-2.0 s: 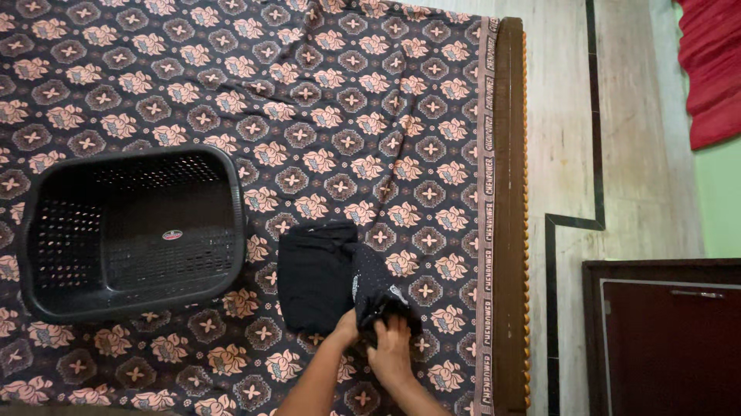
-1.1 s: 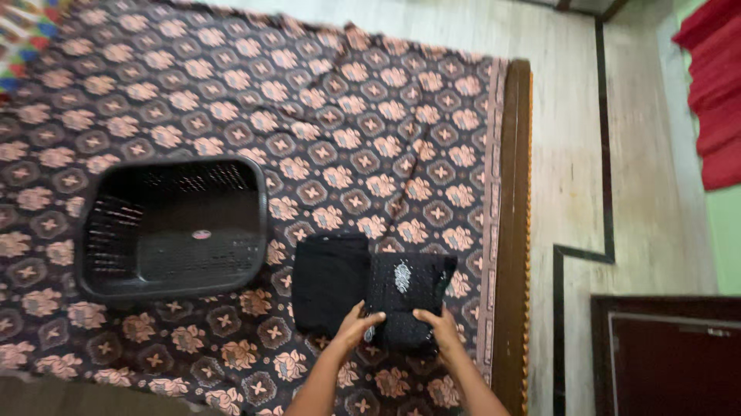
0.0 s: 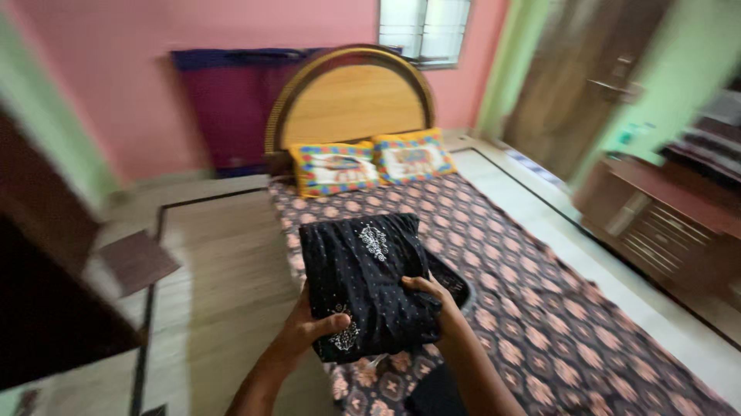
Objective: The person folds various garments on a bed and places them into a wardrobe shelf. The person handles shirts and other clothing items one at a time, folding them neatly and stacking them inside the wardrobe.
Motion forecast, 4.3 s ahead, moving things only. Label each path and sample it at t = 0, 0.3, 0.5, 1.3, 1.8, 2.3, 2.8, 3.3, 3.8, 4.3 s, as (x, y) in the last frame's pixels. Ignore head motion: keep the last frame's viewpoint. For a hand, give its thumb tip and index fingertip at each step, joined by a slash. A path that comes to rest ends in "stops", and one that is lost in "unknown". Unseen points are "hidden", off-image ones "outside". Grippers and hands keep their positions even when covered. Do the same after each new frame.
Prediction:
black dotted garment with white motifs: (368, 284) (236, 292) (85, 316) hidden hidden hidden hidden hidden hidden hidden
left hand: (347, 320)/(331, 264) (204, 359)/(164, 291) outside unknown
right hand: (411, 281)/(403, 277) (283, 267)/(272, 272) (163, 271)/(154, 279) unknown

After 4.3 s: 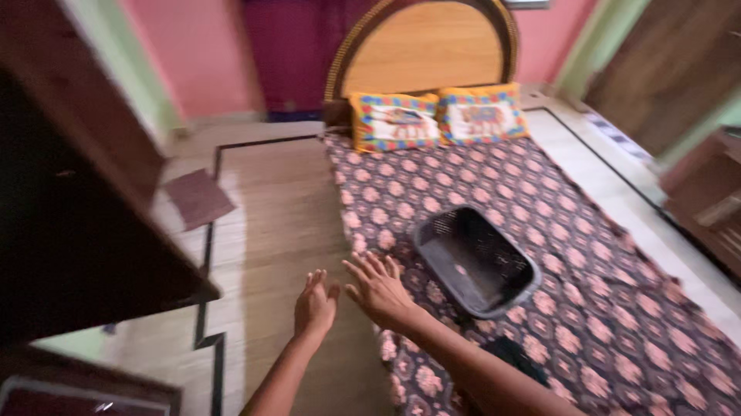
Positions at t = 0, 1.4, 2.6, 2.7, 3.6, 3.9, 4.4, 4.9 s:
plain black garment: (509, 364) (510, 380) (514, 392) (518, 401) (559, 409) (556, 362) (470, 245) (203, 262)
left hand: (339, 285)/(321, 272) (495, 376)/(472, 344) (502, 389)/(501, 375) (504, 402)/(512, 392) (543, 385)/(547, 390) (528, 332)/(539, 341) (440, 260)/(447, 236) (92, 378)/(119, 284)
right hand: (347, 289)/(348, 262) (502, 399)/outside outside outside outside/(560, 406) (607, 380)/(586, 368) (516, 247)/(499, 246) (290, 210)/(267, 197)

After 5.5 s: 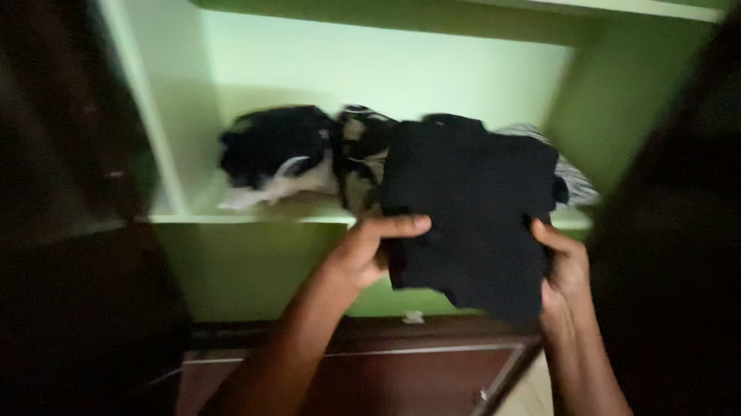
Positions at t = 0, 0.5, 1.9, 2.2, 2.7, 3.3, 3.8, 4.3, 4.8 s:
plain black garment: (469, 214) (281, 73) (271, 130) stops
left hand: (422, 222)/(440, 211) (220, 51)/(227, 51) (398, 111)/(371, 99) (485, 155)/(464, 136) outside unknown
right hand: (535, 225)/(520, 218) (318, 62)/(304, 62) (407, 117)/(429, 93) (505, 162)/(535, 135) outside unknown

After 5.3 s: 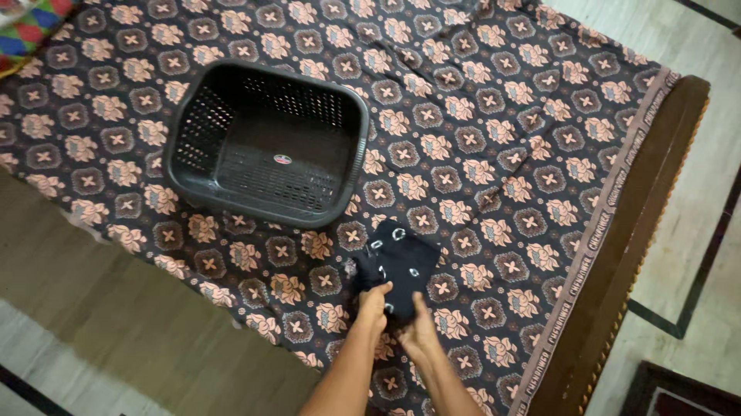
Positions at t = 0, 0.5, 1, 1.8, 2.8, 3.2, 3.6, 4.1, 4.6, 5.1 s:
dark garment with white rings: (397, 268) (369, 290) (127, 404) hidden hidden hidden hidden hidden hidden hidden
left hand: (393, 282)/(391, 281) (355, 318)/(362, 305) outside/(122, 397) unknown
right hand: (416, 295)/(403, 299) (450, 254)/(403, 244) (313, 250)/(205, 221) unknown

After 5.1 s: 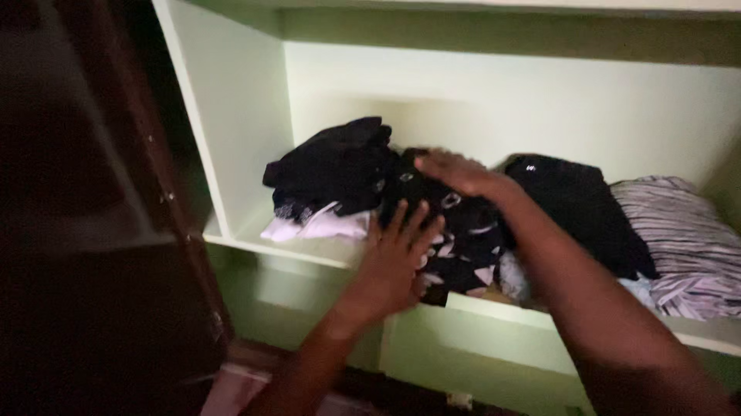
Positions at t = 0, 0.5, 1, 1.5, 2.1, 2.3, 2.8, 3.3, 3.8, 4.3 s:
black dotted garment with white motifs: (318, 202) (318, 202) (318, 202) (318, 202) (318, 202) (318, 202) (324, 200) (324, 196) (314, 180) (342, 149)
plain black garment: (332, 162) (332, 162) (332, 162) (332, 162) (332, 162) (325, 165) (320, 153) (318, 147) (324, 145) (335, 114)
dark garment with white rings: (446, 208) (446, 190) (440, 191) stops
pale pink garment: (318, 225) (318, 225) (318, 225) (318, 225) (318, 225) (318, 225) (318, 225) (318, 225) (318, 225) (297, 202)
left hand: (428, 284)/(441, 220) (422, 242)/(437, 195) (332, 234)/(303, 167) (314, 236)/(302, 175) (313, 236)/(296, 175) (295, 216)/(256, 169) (276, 163)/(277, 142) (311, 219)/(283, 163) (311, 187)/(289, 151) (304, 199)/(290, 180)
right hand: (421, 168)/(427, 155) (404, 175)/(414, 157) (416, 259)/(411, 194) (413, 262)/(417, 206) (410, 259)/(412, 201) (369, 221)/(369, 156) (310, 186)/(305, 135) (305, 174)/(308, 142) (312, 186)/(320, 135) (349, 146)/(363, 117)

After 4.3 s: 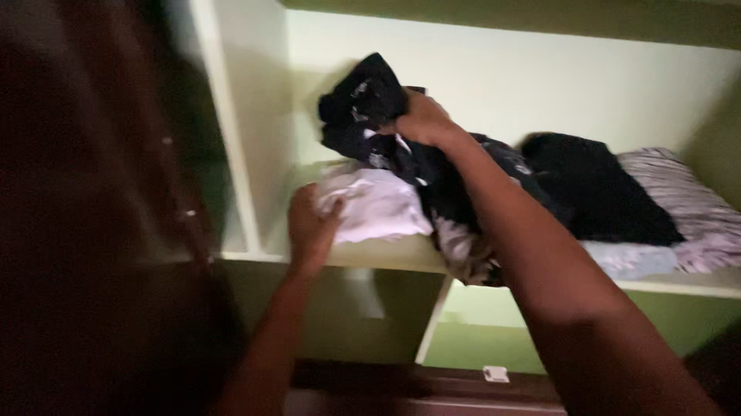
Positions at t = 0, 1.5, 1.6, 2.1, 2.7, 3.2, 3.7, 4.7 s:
black dotted garment with white motifs: (376, 139) (395, 116) (398, 100) (338, 211) (344, 224) stops
plain black garment: (365, 98) (366, 76) (371, 56) (344, 165) (341, 189) (332, 176) stops
pale pink garment: (370, 206) (368, 179) (358, 180) (400, 357) (398, 369) (429, 226) (649, 353) (672, 185)
left hand: (341, 198)/(318, 177) (356, 188)/(339, 166) (330, 177)/(311, 163) (361, 400)/(354, 332) (352, 384)/(348, 325) (364, 255)/(351, 210) (652, 336)/(641, 250) (643, 180)/(640, 182)
right hand: (381, 134)/(389, 100) (409, 85)/(413, 51) (417, 67)/(427, 36) (348, 219)/(330, 179) (338, 184)/(332, 167) (635, 217)/(600, 215) outside/(665, 414) (689, 160)/(703, 142)

